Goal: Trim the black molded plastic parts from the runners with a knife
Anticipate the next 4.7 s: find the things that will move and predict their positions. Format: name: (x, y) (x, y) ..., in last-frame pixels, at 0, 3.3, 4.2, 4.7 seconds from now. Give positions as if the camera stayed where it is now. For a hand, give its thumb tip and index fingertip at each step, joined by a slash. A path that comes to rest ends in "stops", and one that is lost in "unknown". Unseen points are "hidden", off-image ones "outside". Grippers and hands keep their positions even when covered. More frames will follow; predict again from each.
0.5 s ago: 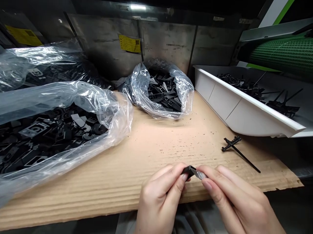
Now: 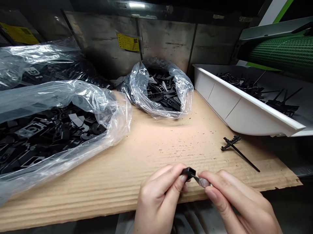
small metal trimming knife: (203, 183) (194, 150) (210, 140) (248, 150)
black plastic runner with long stem: hidden (155, 155) (175, 155) (193, 157)
flat tapered black plastic part: hidden (177, 160) (183, 152) (180, 149)
black plastic hook part: hidden (137, 172) (154, 170) (153, 169)
black plastic hook part: hidden (138, 149) (149, 152) (150, 151)
right hand: (210, 192)/(198, 180) (186, 141)/(171, 141) (192, 141)/(195, 154) (218, 148)/(221, 159)

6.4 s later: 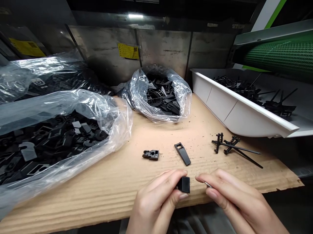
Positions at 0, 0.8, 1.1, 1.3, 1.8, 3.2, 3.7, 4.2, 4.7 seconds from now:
small metal trimming knife: (207, 185) (194, 211) (212, 189) (205, 185) (199, 182) (198, 203) (208, 185) (198, 189) (210, 183)
black plastic hook part: (183, 185) (183, 178) (178, 186) (179, 177) (184, 183) (189, 197) (185, 186) (185, 189) (189, 197)
left hand: (179, 191)/(188, 175) (179, 183)/(188, 168) (179, 193)/(182, 175) (181, 184)/(181, 180) (181, 190)/(191, 177) (185, 200)/(198, 194) (185, 194)/(192, 181) (183, 196)/(195, 184) (186, 200)/(198, 194)
right hand: (210, 191)/(194, 181) (194, 206)/outside (217, 189)/(205, 198) (210, 194)/(199, 183) (204, 189)/(195, 179) (201, 204)/(202, 233) (213, 194)/(198, 178) (205, 197)/(192, 196) (211, 190)/(199, 179)

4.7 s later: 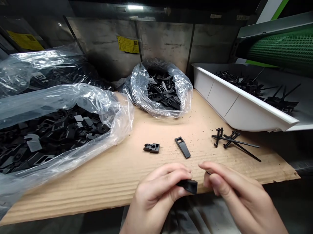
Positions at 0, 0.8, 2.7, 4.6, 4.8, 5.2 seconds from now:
small metal trimming knife: (209, 173) (201, 187) (199, 161) (200, 173) (197, 170) (194, 171)
black plastic hook part: (152, 148) (152, 148) (187, 181) (181, 169) stops
left hand: (185, 189)/(197, 183) (178, 187)/(198, 181) (191, 186)/(195, 178) (184, 172)/(191, 167) (184, 176)/(191, 170) (185, 173)/(193, 168)
right hand: (209, 179)/(197, 169) (203, 184)/(210, 207) (204, 175)/(197, 166) (206, 178)/(196, 170) (205, 180)/(194, 170) (203, 180)/(192, 170)

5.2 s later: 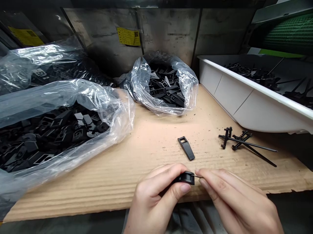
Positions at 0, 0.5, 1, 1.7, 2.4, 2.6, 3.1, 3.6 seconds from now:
small metal trimming knife: (199, 177) (203, 184) (200, 197) (209, 189) (208, 198) (216, 194) (237, 184) (223, 196)
black plastic hook part: (186, 178) (189, 185) (191, 191) (194, 188) (197, 191) (196, 191) (193, 190) (190, 183)
left hand: (188, 179)/(198, 175) (187, 186)/(203, 184) (188, 189)/(202, 190) (180, 194)/(196, 188) (188, 199)/(199, 192) (184, 198)/(197, 191) (196, 203)/(191, 180) (192, 196)/(191, 175)
right hand: (209, 187)/(197, 176) (210, 192)/(200, 197) (206, 202)/(204, 222) (216, 198)/(207, 204) (210, 202)/(208, 222) (211, 216)/outside (214, 180)/(212, 189) (201, 193)/(191, 180)

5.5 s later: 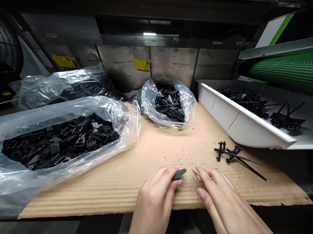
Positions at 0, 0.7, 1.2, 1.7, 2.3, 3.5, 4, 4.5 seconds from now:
small metal trimming knife: (198, 175) (190, 177) (197, 161) (193, 160) (196, 186) (200, 193) (189, 190) (187, 189)
flat tapered black plastic part: (179, 174) (181, 178) (181, 179) (180, 178) (177, 186) stops
left hand: (175, 180)/(183, 173) (177, 181)/(183, 183) (178, 183)/(185, 183) (177, 182)/(183, 186) (173, 176)/(174, 188) (173, 177)/(175, 190) stops
right hand: (202, 190)/(194, 170) (196, 179)/(194, 192) (201, 164)/(200, 177) (191, 163)/(187, 154) (212, 192)/(197, 185) (212, 201)/(194, 198) (209, 199)/(193, 188) (205, 194)/(189, 189)

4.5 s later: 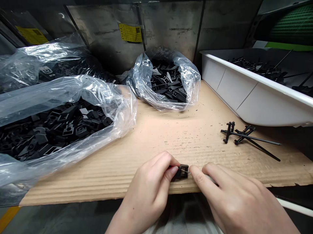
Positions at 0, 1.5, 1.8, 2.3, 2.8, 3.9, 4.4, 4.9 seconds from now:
small metal trimming knife: (190, 174) hidden (194, 166) (200, 155) (197, 170) (194, 174) hidden hidden
flat tapered black plastic part: (181, 172) (181, 159) (182, 161) (183, 163) (181, 161) (185, 180) (185, 181) (182, 183)
left hand: (172, 168)/(179, 177) (179, 162)/(187, 158) (179, 164)/(188, 159) (180, 165)/(190, 166) (178, 162)/(188, 159) (182, 167)/(187, 189) (182, 169)/(187, 192) (178, 167)/(185, 191)

